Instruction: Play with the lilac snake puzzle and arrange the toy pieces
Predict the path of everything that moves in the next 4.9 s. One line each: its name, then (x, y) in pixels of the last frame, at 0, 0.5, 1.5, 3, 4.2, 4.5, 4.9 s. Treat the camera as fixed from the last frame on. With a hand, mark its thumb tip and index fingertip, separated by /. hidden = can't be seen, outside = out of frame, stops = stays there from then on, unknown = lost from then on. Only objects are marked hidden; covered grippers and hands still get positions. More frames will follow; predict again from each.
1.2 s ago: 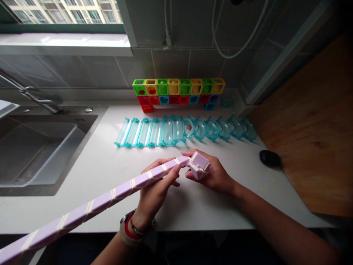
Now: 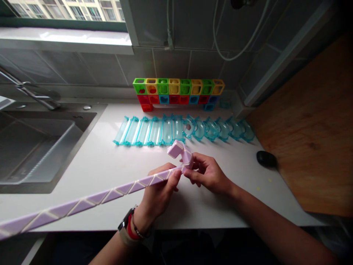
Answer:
lilac snake puzzle: (145, 183) (142, 172) (154, 161) (156, 149) (149, 151) (147, 152) (144, 165)
left hand: (180, 171)/(183, 183) (177, 170)/(177, 187) (180, 166)/(178, 167) (183, 169)/(180, 168) (179, 165)/(177, 163) stops
right hand: (184, 177)/(185, 172) (181, 183)/(179, 170) (187, 173)/(187, 161) (191, 171)/(193, 171) (185, 173)/(183, 165) (186, 174)/(184, 164) (188, 169)/(188, 158)

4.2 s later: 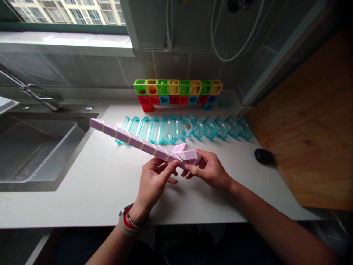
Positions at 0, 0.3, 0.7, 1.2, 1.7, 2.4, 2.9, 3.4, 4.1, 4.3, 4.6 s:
lilac snake puzzle: (150, 149) (148, 150) (146, 162) (147, 161) (150, 175) (147, 170) (147, 178) (154, 189) (157, 191) (159, 198) (158, 199)
left hand: (180, 162)/(177, 160) (180, 163)/(177, 162) (180, 163)/(178, 163) (180, 164)/(179, 163) (180, 166)/(177, 160) (179, 170)/(175, 162) (186, 195)/(185, 179) (191, 204)/(196, 190) (192, 190)/(179, 154) (196, 202)/(185, 162) (195, 204)/(188, 167)
right hand: (185, 170)/(183, 162) (186, 170)/(184, 162) (188, 166)/(187, 156) (187, 165)/(188, 158) (190, 159)/(186, 157) (188, 172)/(191, 178) (196, 201)/(198, 198) (209, 195)/(208, 205) (197, 164)/(186, 167) (197, 168)/(188, 169) (198, 170)/(189, 174)

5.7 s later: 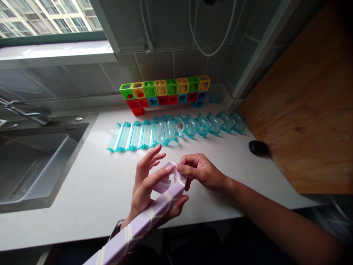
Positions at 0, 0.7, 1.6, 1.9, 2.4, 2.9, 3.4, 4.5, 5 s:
lilac snake puzzle: (157, 210) (165, 207) (130, 178) (131, 169) (126, 180) (130, 189) (130, 183) (139, 172) (138, 172)
left hand: (187, 196)/(173, 168) (190, 196)/(167, 155) (173, 187)/(155, 158) (171, 181)/(155, 152) (147, 179)/(155, 153) (154, 168)/(161, 162) (148, 160)/(158, 152) (168, 177)/(158, 156) (168, 172)/(152, 163)
right hand: (177, 169)/(179, 175) (176, 171)/(177, 173) (179, 176)/(171, 173) (175, 175)/(169, 171) (178, 174)/(173, 163) (176, 175)/(171, 166) (177, 170)/(172, 161) (182, 157)/(183, 151) (180, 165)/(181, 147)

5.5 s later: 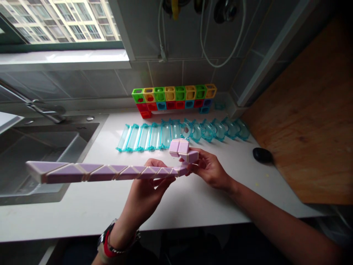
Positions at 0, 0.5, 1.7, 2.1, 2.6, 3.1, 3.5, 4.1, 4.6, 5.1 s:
lilac snake puzzle: (145, 172) (151, 172) (156, 152) (154, 154) (157, 152) (158, 144) (196, 155) (197, 157) (200, 162) (196, 155)
left hand: (175, 177)/(167, 172) (178, 172)/(167, 172) (175, 168)/(176, 163) (177, 169)/(176, 166) (178, 170)/(177, 165) (165, 162)/(167, 152) (175, 170)/(175, 158) (177, 171)/(176, 172) (175, 168)/(176, 165) (185, 191)/(179, 160)
right hand: (187, 169)/(184, 151) (189, 165)/(190, 150) (184, 169)/(182, 157) (183, 165)/(181, 169) (183, 164)/(181, 171) (189, 156)/(192, 154) (189, 164)/(187, 153) (187, 167)/(185, 164) (184, 171)/(184, 163) (190, 161)/(185, 159)

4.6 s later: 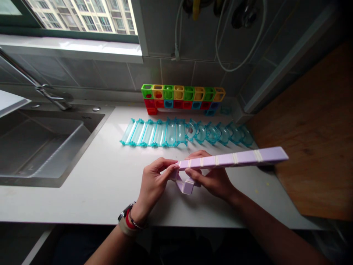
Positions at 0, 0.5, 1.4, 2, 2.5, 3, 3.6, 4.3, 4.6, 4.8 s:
lilac snake puzzle: (204, 163) (201, 155) (204, 154) (203, 154) (208, 158) (206, 155) (209, 156) (206, 171) (202, 176) (202, 177)
left hand: (178, 166)/(179, 163) (187, 190)/(184, 158) (187, 194)/(184, 160) (187, 189)/(185, 161) (186, 189)/(182, 162) (186, 186)/(181, 159) (190, 186)/(183, 160) (191, 185)/(179, 157) (187, 183)/(174, 162) (186, 183)/(170, 163)
right hand: (188, 170)/(188, 162) (194, 161)/(189, 158) (201, 164)/(188, 160) (208, 148)/(204, 148) (209, 165)/(203, 153) (206, 156)/(202, 151) (199, 160)/(202, 155) (190, 176)/(196, 164) (185, 188)/(187, 167) (183, 193)/(186, 166)

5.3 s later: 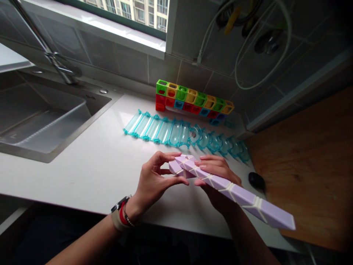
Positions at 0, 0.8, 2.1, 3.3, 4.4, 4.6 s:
lilac snake puzzle: (207, 177) (207, 173) (209, 192) (197, 170) (193, 169) (193, 170)
left hand: (189, 183)/(174, 163) (188, 187)/(176, 164) (189, 202)/(181, 175) (186, 183)/(162, 155) (172, 167)/(162, 139) (170, 171)/(164, 143)
right hand: (192, 183)/(201, 171) (199, 180)/(201, 168) (200, 191)/(192, 181) (209, 191)/(212, 174) (197, 191)/(203, 173) (195, 196)/(204, 177)

